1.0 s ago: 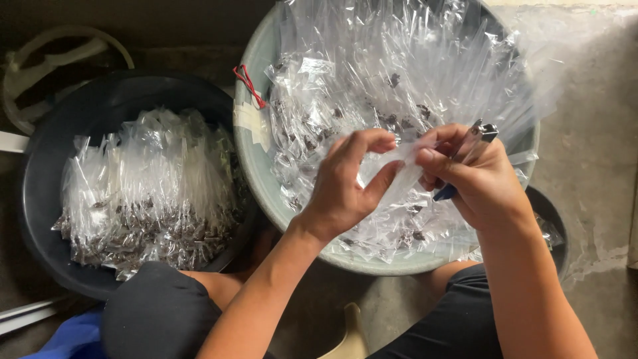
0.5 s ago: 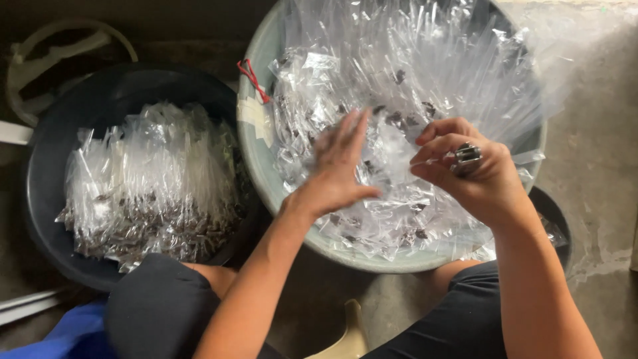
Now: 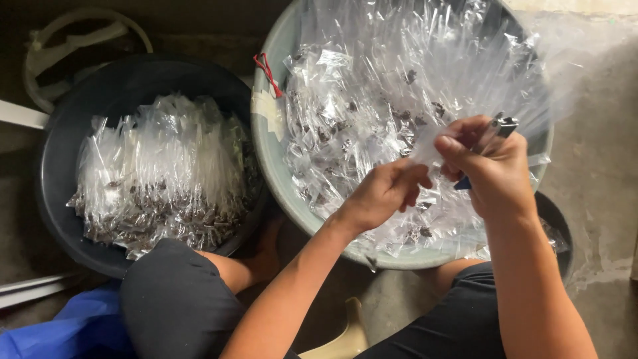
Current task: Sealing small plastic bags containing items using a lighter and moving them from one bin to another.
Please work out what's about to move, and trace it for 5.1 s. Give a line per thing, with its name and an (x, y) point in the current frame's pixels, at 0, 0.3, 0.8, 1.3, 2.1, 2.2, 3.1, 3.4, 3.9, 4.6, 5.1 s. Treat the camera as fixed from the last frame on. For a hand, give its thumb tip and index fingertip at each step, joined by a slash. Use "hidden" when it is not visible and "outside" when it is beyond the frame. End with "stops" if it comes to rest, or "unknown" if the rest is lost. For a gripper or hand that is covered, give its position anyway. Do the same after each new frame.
blue and metal stapler: (488, 143) (449, 155) (456, 134) (472, 132) (503, 126) (495, 125) (447, 129) (479, 111) (465, 115) (490, 109) (483, 115)
bunch of clear plastic bags: (414, 170) (404, 181) (387, 209) (144, 182) hidden hidden hidden hidden hidden hidden hidden
bunch of clear plastic bags: hidden hidden hidden hidden (431, 129) (428, 127) (392, 144) (403, 136) (398, 138) (411, 137) (410, 155)
left hand: (423, 171)/(431, 187) (406, 166)/(410, 195) (396, 215)/(386, 229) (156, 192)/(132, 190) (348, 66)/(340, 69) (361, 58)/(358, 63) (396, 124)/(376, 124) (384, 122)/(376, 116) (384, 123)/(371, 122) (383, 131)/(391, 131) (410, 187)/(412, 176)
right hand: (438, 142)/(450, 148) (435, 126)/(434, 115) (452, 99)/(437, 142) (385, 184)/(365, 180) (461, 118)/(458, 112) (447, 117)/(448, 112) (400, 130)/(405, 117) (430, 112)/(437, 115) (418, 120)/(427, 123) (443, 111)/(446, 113) (441, 123)/(441, 117)

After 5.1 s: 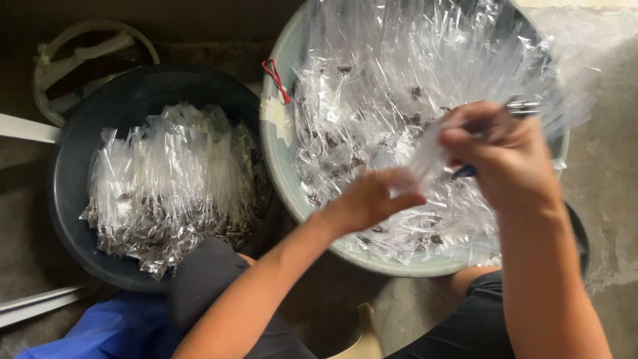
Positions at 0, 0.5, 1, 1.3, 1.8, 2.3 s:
blue and metal stapler: (497, 131) (605, 135) (514, 123) (486, 137) (453, 146) (479, 128)
bunch of clear plastic bags: (421, 168) (499, 133) (439, 160) (417, 162) (403, 162) (409, 203)
left hand: (420, 198)/(423, 186) (352, 132)/(371, 111) (402, 113)/(415, 111) (416, 166)/(428, 168) (406, 149)/(409, 179) (412, 213)/(408, 226)
right hand: (453, 138)/(454, 132) (549, 115)/(562, 111) (464, 132)/(460, 100) (434, 143)/(447, 157) (433, 115)/(424, 108) (480, 86)/(466, 133)

